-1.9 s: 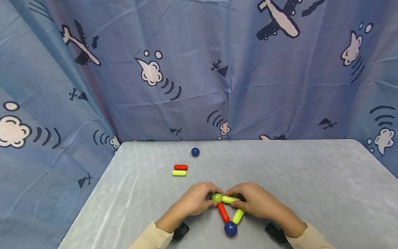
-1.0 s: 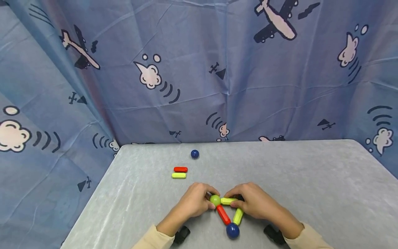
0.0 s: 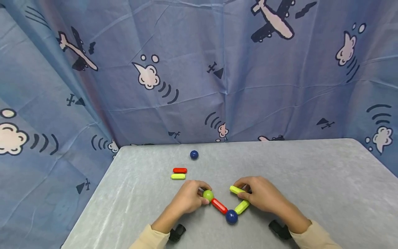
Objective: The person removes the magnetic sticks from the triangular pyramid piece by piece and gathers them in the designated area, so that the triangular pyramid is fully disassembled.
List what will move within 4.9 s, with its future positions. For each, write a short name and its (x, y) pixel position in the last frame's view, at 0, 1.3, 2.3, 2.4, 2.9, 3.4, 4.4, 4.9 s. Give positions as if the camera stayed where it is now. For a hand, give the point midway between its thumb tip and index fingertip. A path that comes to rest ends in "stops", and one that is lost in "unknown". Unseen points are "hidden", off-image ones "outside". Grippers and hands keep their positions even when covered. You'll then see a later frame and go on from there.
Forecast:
green ball: (208, 196) (204, 196) (210, 200) (210, 200) (209, 201) (205, 197) (206, 196) (205, 170)
red magnetic stick: (220, 206) (218, 198) (224, 202) stops
dark blue ball: (231, 217) (232, 200) (237, 201) stops
yellow-green magnetic stick: (242, 207) (242, 199) hidden hidden hidden hidden hidden hidden
yellow-green magnetic stick: (238, 190) (246, 185) (252, 184) stops
left hand: (217, 197) (213, 198) (219, 201) (219, 201) (218, 201) (213, 199) (214, 197) (214, 171)
right hand: (242, 192) (239, 187) (232, 203) stops

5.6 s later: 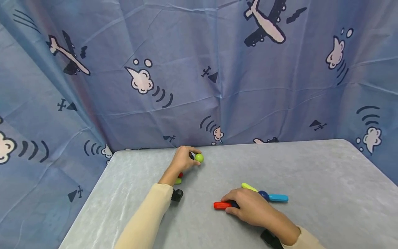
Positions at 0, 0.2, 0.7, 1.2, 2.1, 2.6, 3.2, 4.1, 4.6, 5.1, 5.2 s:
red magnetic stick: (222, 205) (222, 205) (222, 206) (223, 206) (217, 205) (211, 210) (210, 212) (205, 209) (205, 210) (194, 201) (189, 199)
dark blue ball: (234, 204) (234, 204) (234, 205) (234, 204) (231, 205) (226, 211) (225, 212) (227, 209) stops
yellow-green magnetic stick: hidden hidden hidden hidden (241, 205) (235, 209) (234, 209) (237, 207) (238, 206) stops
yellow-green magnetic stick: (249, 187) (249, 188) (249, 188) (249, 188) (242, 187) (236, 190) stops
light blue magnetic stick: (279, 198) (278, 198) (279, 198) (279, 198) (278, 203) (271, 205) (270, 205) (275, 205) (277, 204) hidden hidden
left hand: (208, 158) (207, 156) (208, 159) (207, 157) (221, 207) (219, 211) (217, 213) (212, 211) (212, 211) (200, 203) (196, 201)
right hand: (230, 207) (230, 208) (230, 208) (231, 208) (235, 209) (229, 213) (227, 213) (230, 211) (235, 208) (240, 207) (242, 207)

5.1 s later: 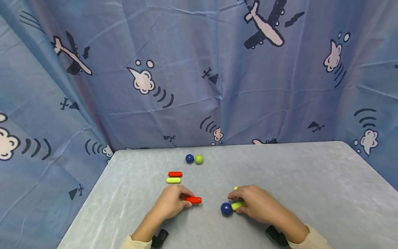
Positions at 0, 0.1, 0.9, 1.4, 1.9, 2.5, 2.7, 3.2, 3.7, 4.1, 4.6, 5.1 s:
red magnetic stick: (193, 200) (188, 198) (167, 190) (170, 187) stops
dark blue ball: (226, 209) (226, 209) (224, 209) (221, 209) (220, 209) (221, 209) (220, 210) (220, 209) (216, 208) (214, 207) stops
yellow-green magnetic stick: (238, 205) (239, 205) (237, 206) (234, 206) (233, 206) (234, 207) (233, 208) (233, 207) (229, 207) (227, 207) stops
yellow-green magnetic stick: (236, 188) (236, 189) (235, 190) (233, 190) (233, 190) (233, 190) (232, 191) (232, 190) (229, 191) stops
left hand: (200, 202) (195, 200) (175, 192) (177, 189) (176, 188) (174, 188) (173, 188) (174, 186) (216, 206) (223, 208) stops
right hand: (239, 206) (240, 207) (240, 209) (236, 209) (236, 209) (236, 209) (236, 210) (236, 210) (232, 209) (229, 208) stops

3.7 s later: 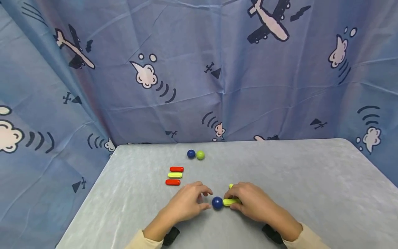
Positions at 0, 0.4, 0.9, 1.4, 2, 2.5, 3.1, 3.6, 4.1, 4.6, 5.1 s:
dark blue ball: (217, 203) (215, 202) (214, 203) (213, 202) (213, 201) (212, 201) (212, 203) (206, 201) (206, 196) (194, 193) (192, 179)
left hand: (217, 201) (224, 203) (223, 204) (223, 203) (221, 203) (221, 203) (220, 205) (214, 203) (214, 199) (204, 195) (201, 181)

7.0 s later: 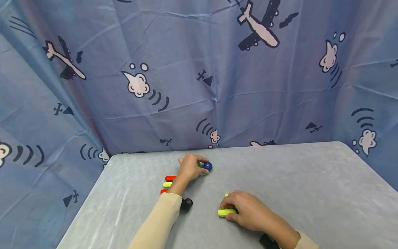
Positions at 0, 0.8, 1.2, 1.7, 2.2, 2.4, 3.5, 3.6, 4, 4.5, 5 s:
yellow-green magnetic stick: (226, 212) (226, 212) (227, 212) (227, 213) (224, 213) (218, 214) (210, 217) stops
yellow-green magnetic stick: (226, 195) (226, 195) (227, 195) (231, 200) (228, 201) (221, 202) (214, 203) stops
dark blue ball: hidden hidden hidden (241, 214) (239, 212) (232, 213) (224, 213) (223, 215) stops
light blue magnetic stick: hidden hidden hidden (257, 218) hidden hidden (233, 214) (233, 216) stops
left hand: (215, 165) (215, 165) (217, 172) (229, 207) (229, 213) (222, 215) (215, 220) stops
right hand: (229, 215) (229, 215) (230, 214) (240, 204) (240, 214) (234, 215) (226, 218) stops

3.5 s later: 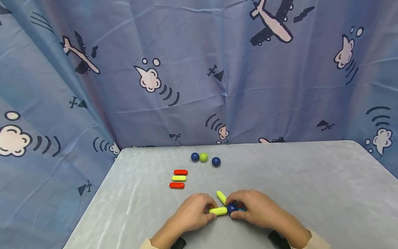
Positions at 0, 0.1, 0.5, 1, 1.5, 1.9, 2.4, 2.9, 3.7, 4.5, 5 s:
yellow-green magnetic stick: (218, 211) (217, 212) (217, 213) (216, 213) (216, 213) (216, 214) (216, 213) (215, 213) (203, 204) (177, 192) (175, 189)
left hand: (223, 215) (222, 215) (223, 216) (223, 216) (223, 215) (222, 216) (222, 215) (221, 215) (210, 206) (185, 195) (182, 190)

